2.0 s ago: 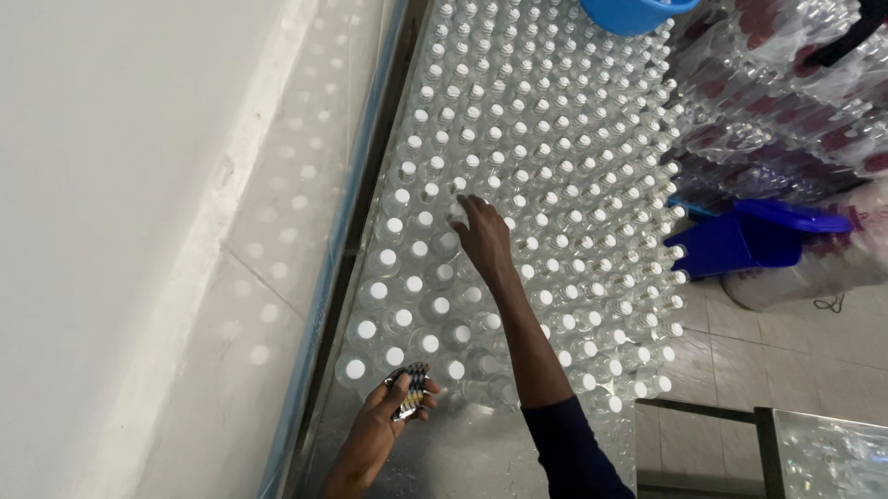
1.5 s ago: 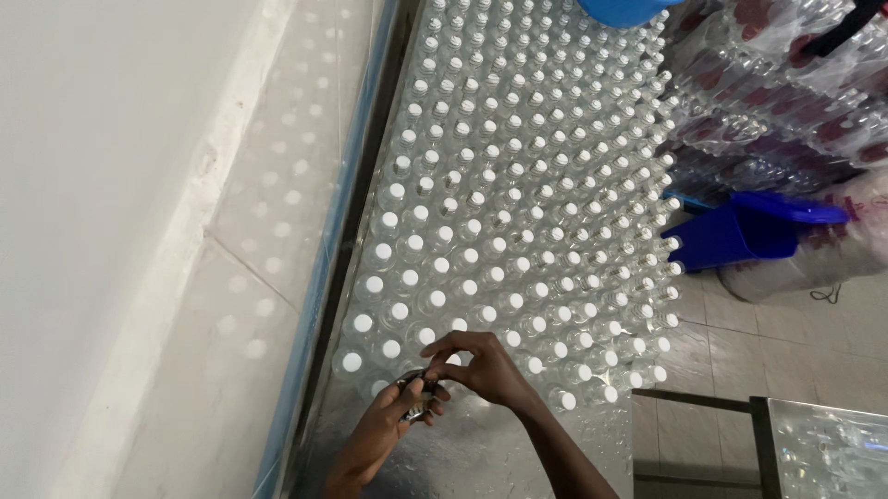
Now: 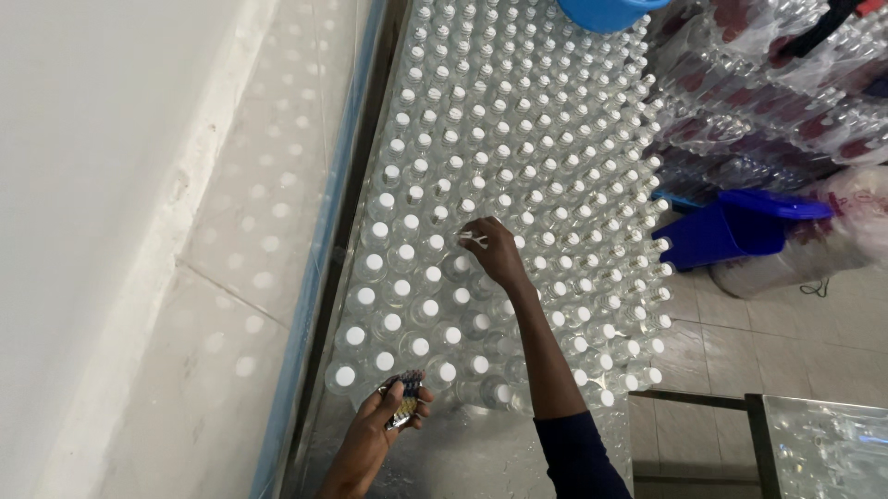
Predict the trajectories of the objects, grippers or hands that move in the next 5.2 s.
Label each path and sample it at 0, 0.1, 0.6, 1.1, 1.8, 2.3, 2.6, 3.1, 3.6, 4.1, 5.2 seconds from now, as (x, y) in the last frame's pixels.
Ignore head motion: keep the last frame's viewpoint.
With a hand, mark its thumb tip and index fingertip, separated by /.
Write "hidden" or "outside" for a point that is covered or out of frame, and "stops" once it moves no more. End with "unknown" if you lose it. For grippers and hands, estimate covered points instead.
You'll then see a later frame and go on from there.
stack of printed cap seal sleeves: (402, 401) (401, 400) (404, 401) (411, 407) (415, 407) (413, 407) (417, 407) (425, 416) (433, 416) stops
clear cap seal sleeve: hidden hidden hidden hidden (495, 235) (491, 255) (492, 253) hidden hidden hidden hidden
clear cap seal sleeve: hidden hidden hidden hidden hidden hidden hidden hidden (479, 336) (517, 261) (517, 271)
left hand: (397, 382)/(422, 382) (397, 383)/(422, 380) (398, 383)/(424, 385) (417, 388)/(438, 389) (412, 391)/(434, 384) (412, 390)/(433, 384) (415, 392)/(435, 384) (426, 395)/(450, 396) stops
right hand: (459, 239)/(461, 230) (459, 237)/(465, 236) (457, 241)/(462, 218) (424, 385)/(420, 368) (493, 238)/(494, 222) (485, 261)/(493, 248) (485, 260)/(488, 243) (436, 398)/(430, 384) (484, 332)/(482, 322) (525, 263)/(523, 256) (511, 275)/(516, 261)

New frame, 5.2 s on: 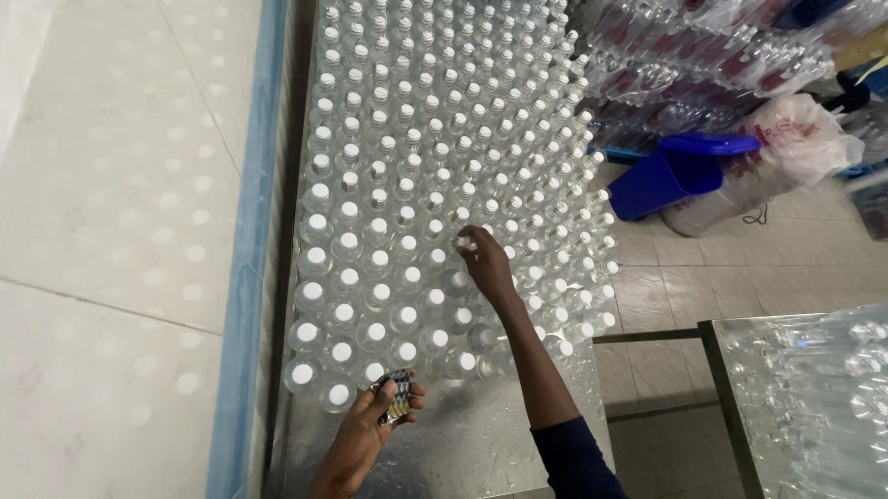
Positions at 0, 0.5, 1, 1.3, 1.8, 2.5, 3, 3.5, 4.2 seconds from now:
stack of printed cap seal sleeves: (395, 398) (400, 400) (405, 405) (407, 405) (404, 404) (412, 417) (427, 420) stops
clear cap seal sleeve: hidden hidden hidden hidden hidden hidden (449, 382) (490, 256) (487, 264)
left hand: (388, 381)/(411, 373) (393, 384)/(415, 376) (401, 388)/(423, 378) (401, 388)/(423, 380) (397, 388)/(420, 378) (417, 397)/(437, 396) (427, 404)/(447, 405) (422, 399)/(442, 393) (422, 399)/(442, 393)
right hand: (457, 247)/(460, 234) (459, 249)/(459, 228) (460, 253)/(457, 234) (457, 256)/(453, 237) (464, 256)/(452, 237) (419, 400)/(419, 388) (451, 374)/(455, 362) (489, 254)/(491, 245) (481, 270)/(482, 255)

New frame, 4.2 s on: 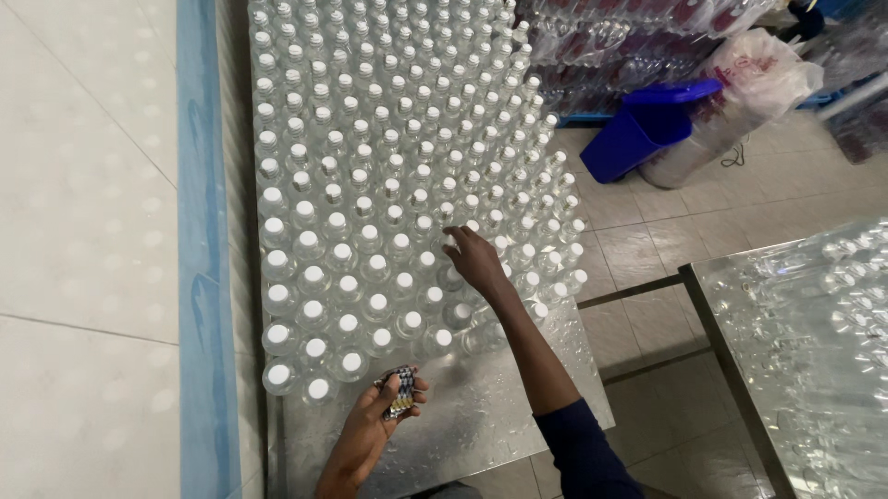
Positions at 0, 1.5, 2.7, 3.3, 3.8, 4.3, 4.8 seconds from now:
stack of printed cap seal sleeves: (400, 392) (405, 397) (393, 397) (337, 373) (335, 372) (334, 371) (327, 370)
clear cap seal sleeve: hidden hidden hidden (325, 288) (266, 186) (268, 195) hidden
left hand: (394, 376)/(417, 370) (402, 381)/(423, 378) (394, 379)/(418, 375) (324, 360)/(357, 353) (320, 357)/(348, 351) stops
right hand: (444, 247)/(444, 232) (481, 242)/(481, 230) (399, 379)/(397, 367) (324, 280)/(321, 273) (264, 185)/(258, 175) (264, 202)/(267, 187) (285, 251)/(280, 238)

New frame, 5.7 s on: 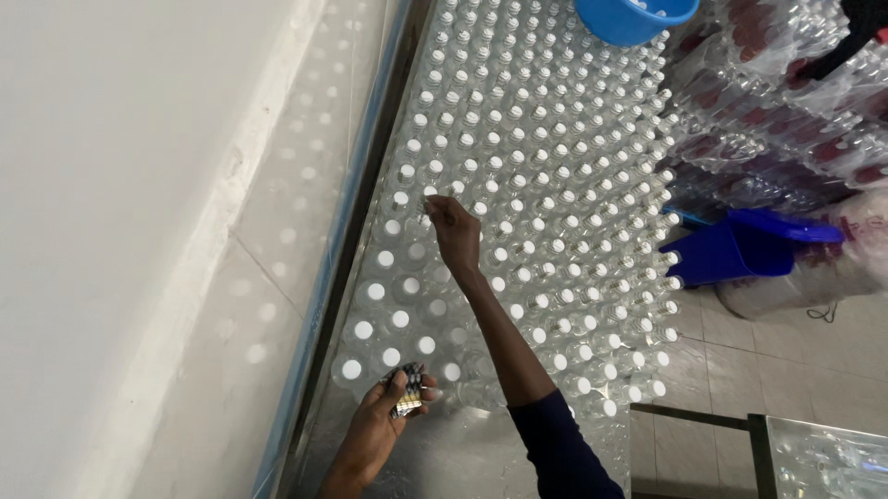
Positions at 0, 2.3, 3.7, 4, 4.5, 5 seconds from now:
stack of printed cap seal sleeves: (407, 391) hidden (429, 410) (426, 408) (428, 408) (434, 411)
right hand: (429, 206)/(427, 201) (355, 426)/(338, 415) (453, 247)/(455, 248) (449, 250)/(455, 248) (448, 250)/(454, 232) (457, 255)/(473, 229)

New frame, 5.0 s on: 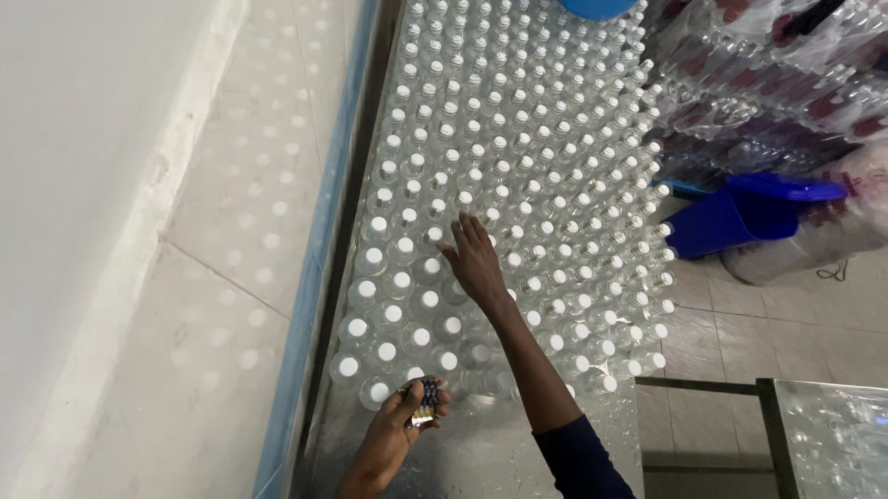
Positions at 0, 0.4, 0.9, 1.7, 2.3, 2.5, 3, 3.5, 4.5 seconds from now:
clear cap seal sleeve: hidden hidden hidden hidden hidden hidden (442, 380) (488, 261) (490, 271)
right hand: (439, 246)/(453, 219) (440, 327)/(434, 313) (439, 381)/(434, 368) (460, 259)/(463, 245) (459, 274)/(463, 259) (430, 363)/(431, 349) (448, 372)/(443, 359) (490, 264)/(488, 247) (484, 283)/(487, 257)

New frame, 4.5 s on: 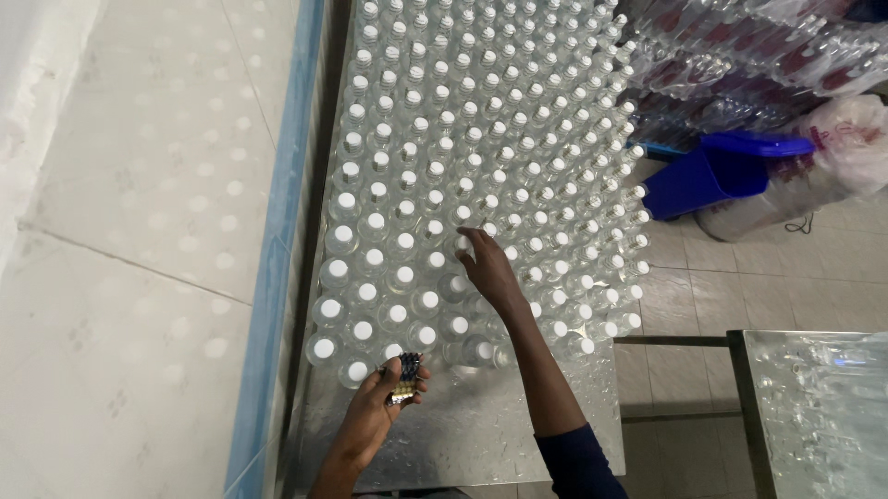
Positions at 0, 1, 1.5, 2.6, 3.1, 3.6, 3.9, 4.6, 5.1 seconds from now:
stack of printed cap seal sleeves: (404, 380) (420, 387) (420, 385) (428, 398) (429, 394) (427, 392) (427, 391) (443, 393) (469, 401)
clear cap seal sleeve: hidden (464, 309) (489, 268) hidden hidden hidden hidden hidden hidden
left hand: (395, 363)/(421, 358) (414, 370)/(435, 369) (414, 371)/(438, 368) (431, 379)/(452, 385) (427, 379)/(449, 378) (422, 377)/(446, 372) (423, 376)/(446, 372) (443, 378)/(463, 380) (476, 387)/(493, 390)
right hand: (457, 255)/(459, 228) (472, 305)/(471, 288) (488, 273)/(489, 262) (442, 384)/(441, 371) (512, 293)/(513, 275) (509, 299)/(511, 291) (509, 296)/(514, 297) (481, 360)/(487, 345) (521, 361)/(526, 351)

